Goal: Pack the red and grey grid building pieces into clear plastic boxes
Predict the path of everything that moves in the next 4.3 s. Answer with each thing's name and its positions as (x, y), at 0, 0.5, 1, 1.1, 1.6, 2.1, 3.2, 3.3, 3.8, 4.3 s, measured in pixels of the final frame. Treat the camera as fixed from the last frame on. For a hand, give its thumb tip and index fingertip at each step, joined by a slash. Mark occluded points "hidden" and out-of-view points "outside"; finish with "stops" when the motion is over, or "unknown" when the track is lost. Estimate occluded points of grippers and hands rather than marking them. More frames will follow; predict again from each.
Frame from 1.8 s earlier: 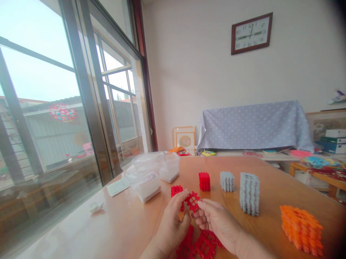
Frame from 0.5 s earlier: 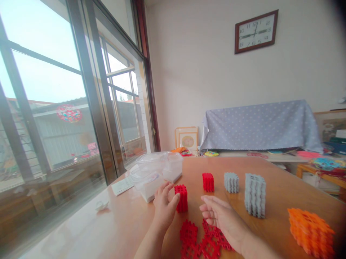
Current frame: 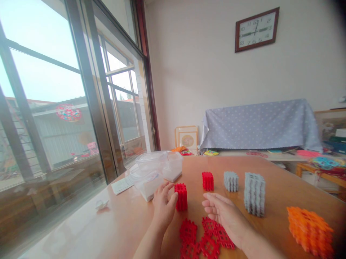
red grid piece: (210, 225) (210, 225) (209, 222) (209, 220) (198, 205) (194, 202) (202, 206) (194, 197) (177, 184) (179, 185)
left hand: (176, 193)/(174, 186) (178, 196)/(180, 191) (182, 199)/(184, 194) (182, 199)/(185, 194) (195, 212)/(195, 202) (190, 201)/(190, 199) (194, 218)/(194, 201) (188, 208)/(187, 193) (175, 192)/(173, 184) (175, 192)/(173, 184)
right hand: (209, 195)/(205, 197) (213, 241)/(204, 210) (216, 224)/(205, 217) (216, 222)/(207, 217) (204, 210)/(203, 210) (204, 204)/(202, 204) (209, 194)/(205, 201) (211, 193)/(206, 199) (210, 193)/(208, 198) (211, 193)/(210, 201)

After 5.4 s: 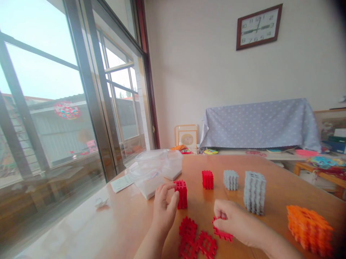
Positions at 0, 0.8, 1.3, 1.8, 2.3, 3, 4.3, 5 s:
red grid piece: (223, 229) (196, 200) (195, 197) (203, 203) (197, 201) (205, 205) (178, 183) (179, 182)
left hand: (177, 192)/(177, 188) (196, 211)/(192, 199) (192, 208)/(186, 191) (194, 211)/(192, 195) (192, 202)/(189, 203) (198, 219)/(198, 200) (174, 190)/(173, 180) (173, 194)/(175, 185)
right hand: (218, 221)/(221, 221) (205, 209)/(199, 201) (207, 198)/(203, 201) (207, 198)/(202, 198) (202, 206)/(200, 207) (207, 199)/(204, 199) (210, 196)/(209, 202) outside/(208, 236)

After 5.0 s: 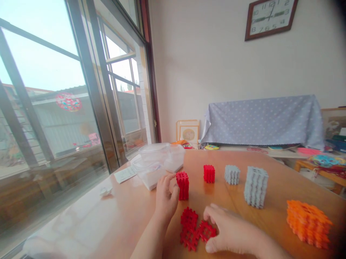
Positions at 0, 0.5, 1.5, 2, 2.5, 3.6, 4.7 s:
red grid piece: (207, 231) (203, 199) (202, 194) (179, 172) (182, 174) stops
red grid piece: (189, 238) (189, 238) (189, 238) (189, 238) (189, 238) (199, 213) (201, 203)
left hand: (176, 185)/(177, 177) (186, 194)/(188, 186) (200, 203)/(198, 188) (176, 178)/(172, 171) (178, 179)/(173, 171) (181, 188)/(182, 184) (200, 214)/(202, 211)
right hand: (213, 248)/(209, 225) (208, 208)/(203, 196) (210, 190)/(205, 188) (212, 188)/(208, 192) (210, 189)/(207, 191) (207, 221)/(194, 204) (213, 210)/(202, 198)

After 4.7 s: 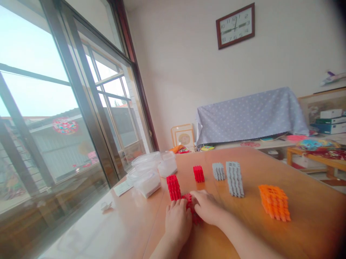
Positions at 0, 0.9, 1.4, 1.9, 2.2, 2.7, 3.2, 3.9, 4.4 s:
red grid piece: (188, 201) (189, 200) (187, 196) (186, 195) (185, 195) (171, 177) stops
red grid piece: (190, 219) (190, 219) (190, 219) (190, 219) (190, 219) (190, 219) (190, 219) (179, 204) (184, 198)
left hand: (187, 211)/(190, 208) (193, 208)/(188, 196) (190, 207)/(183, 192) (185, 207)/(179, 191) (183, 206)/(178, 193) (169, 184)/(167, 178) (167, 189)/(167, 184) (183, 205)/(185, 206) (183, 203)/(184, 200)
right hand: (200, 206)/(190, 197) (193, 197)/(192, 195) (194, 196)/(192, 195) (194, 195)/(192, 195) (193, 190)/(191, 194) (195, 189)/(193, 195) (197, 187)/(196, 192) (194, 191)/(193, 195) (191, 196)/(190, 199)

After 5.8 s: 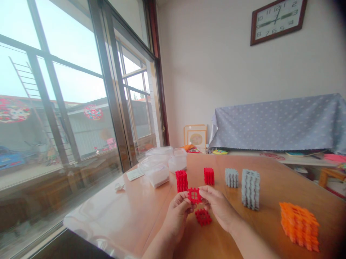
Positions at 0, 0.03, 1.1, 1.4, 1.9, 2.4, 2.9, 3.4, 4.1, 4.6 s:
red grid piece: (194, 196) (194, 196) (198, 197) (198, 198) (184, 184) (180, 170) (181, 172) (181, 171) (181, 171) hidden
red grid piece: (203, 217) (203, 217) (203, 217) (203, 217) (203, 217) (203, 217) (203, 217) (200, 211) (196, 194) (181, 176)
left hand: (191, 200)/(192, 198) (191, 200)/(192, 198) (197, 208)/(192, 193) (197, 207)/(193, 193) (184, 192)/(179, 182) (178, 176)/(175, 170) (178, 181)/(179, 177) (200, 219)/(201, 204) (196, 205)/(191, 191) (182, 186)/(177, 176)
right hand: (201, 192)/(198, 193) (201, 192)/(198, 193) (202, 191)/(200, 194) (202, 191)/(200, 195) (205, 187)/(203, 193) (205, 187)/(203, 193) (208, 186)/(206, 191) (208, 187)/(206, 192) (201, 191)/(198, 195) (204, 187)/(203, 193)

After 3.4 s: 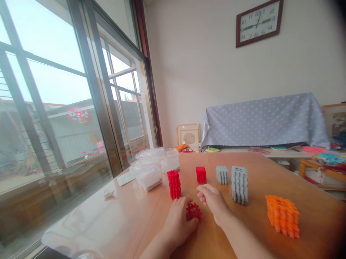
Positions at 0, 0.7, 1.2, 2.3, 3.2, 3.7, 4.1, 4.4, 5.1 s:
red grid piece: (193, 212) (188, 195) (172, 177) (172, 172) stops
left hand: (192, 220)/(193, 204) (188, 206)/(182, 192) (173, 188)/(168, 178) (159, 178)/(166, 178) unknown
right hand: (199, 187)/(198, 192) (192, 192)/(190, 196) (196, 187)/(195, 194) (204, 183)/(198, 188) (180, 178)/(171, 179) unknown

